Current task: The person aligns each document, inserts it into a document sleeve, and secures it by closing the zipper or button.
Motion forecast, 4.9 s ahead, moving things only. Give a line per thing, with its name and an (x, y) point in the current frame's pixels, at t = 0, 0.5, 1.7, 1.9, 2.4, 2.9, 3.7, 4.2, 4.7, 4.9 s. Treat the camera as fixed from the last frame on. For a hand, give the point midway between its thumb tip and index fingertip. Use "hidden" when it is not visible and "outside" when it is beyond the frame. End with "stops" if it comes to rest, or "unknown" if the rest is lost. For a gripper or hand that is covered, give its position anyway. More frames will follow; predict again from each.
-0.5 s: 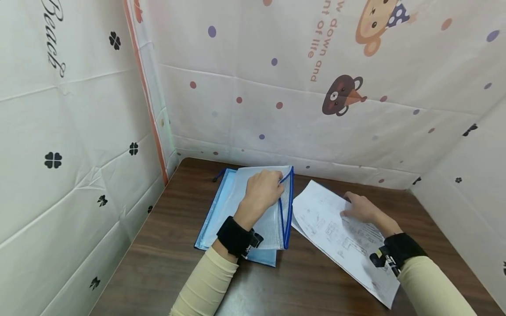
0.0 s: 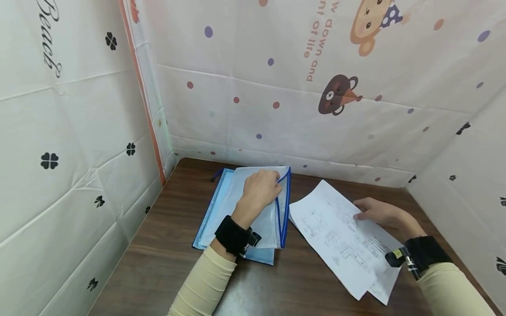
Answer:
white sheet with technical drawings: (344, 237) (347, 234) (350, 201) (351, 197) (350, 196) (337, 203) (327, 213) (326, 210) (320, 214) (320, 214)
left hand: (280, 181) (276, 187) (274, 192) (273, 193) (276, 195) (278, 195) (282, 194) (280, 192) (281, 189) (281, 187)
right hand: (354, 213) (361, 215) (381, 190) (381, 190) (378, 192) (367, 201) (356, 211) (356, 208) (349, 213) (348, 214)

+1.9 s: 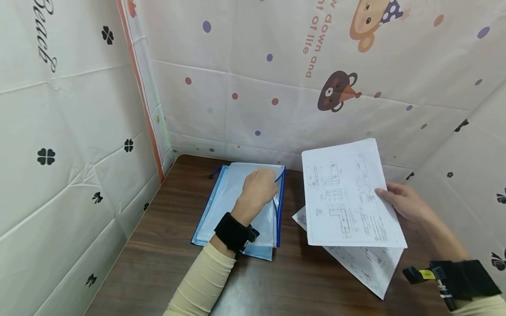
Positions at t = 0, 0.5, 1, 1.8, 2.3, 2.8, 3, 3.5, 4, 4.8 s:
white sheet with technical drawings: (349, 194) (348, 193) (336, 200) (325, 210) (325, 207) (319, 211) (318, 211) (317, 208) (316, 208) (305, 209)
left hand: (272, 190) (274, 192) (276, 192) (280, 191) (279, 189) (280, 186) (280, 184) (284, 192) (290, 192) (292, 193)
right hand: (379, 187) (376, 189) (365, 198) (354, 208) (354, 205) (347, 210) (346, 211) (345, 207) (340, 207) (333, 207)

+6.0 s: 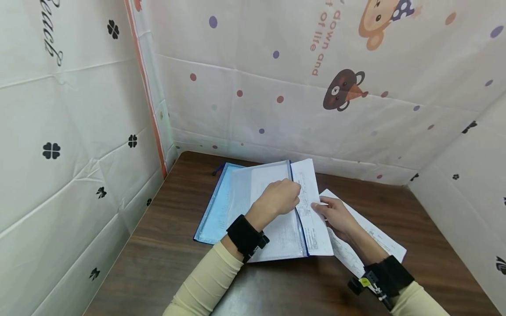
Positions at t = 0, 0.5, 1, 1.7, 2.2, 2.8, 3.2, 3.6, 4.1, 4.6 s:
white sheet with technical drawings: (286, 209) (280, 211) (272, 210) (270, 211) (268, 213) (265, 214) stops
left hand: (299, 198) (303, 199) (309, 199) (309, 198) (302, 197) (299, 197) stops
right hand: (313, 203) (306, 203) (303, 204) (299, 205) (297, 203) (325, 204) (351, 218) (360, 224) stops

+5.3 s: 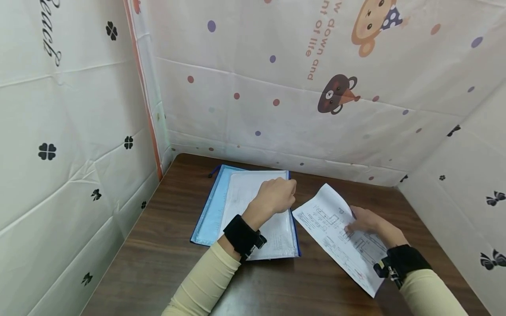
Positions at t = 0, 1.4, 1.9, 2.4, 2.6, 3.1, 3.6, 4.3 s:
white sheet with technical drawings: (345, 236) (345, 247) (344, 240) (344, 216) (346, 209) (333, 209) (328, 210) (329, 212)
right hand: (350, 221) (352, 227) (358, 223) (370, 206) (372, 204) (362, 204) (353, 204) (353, 209)

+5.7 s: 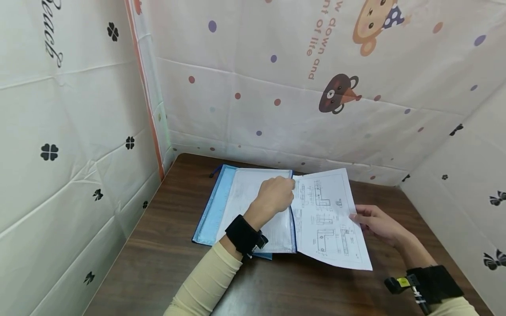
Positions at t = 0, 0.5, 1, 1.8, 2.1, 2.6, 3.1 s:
clear mesh document sleeve with blue zipper: (261, 210) (259, 215) (262, 211) (268, 220) (265, 220) (268, 220) (269, 218)
white sheet with technical drawings: (262, 210) (260, 215) (263, 211) (268, 220) (265, 220) (268, 220) (269, 218)
white sheet with technical drawings: (326, 218) (329, 217) (328, 220) (318, 221) (320, 218) (305, 223) (295, 220)
left hand: (294, 191) (295, 206) (296, 199) (302, 209) (301, 209) (305, 211) (305, 205)
right hand: (350, 215) (350, 215) (350, 217) (344, 214) (344, 210) (331, 209) (322, 215)

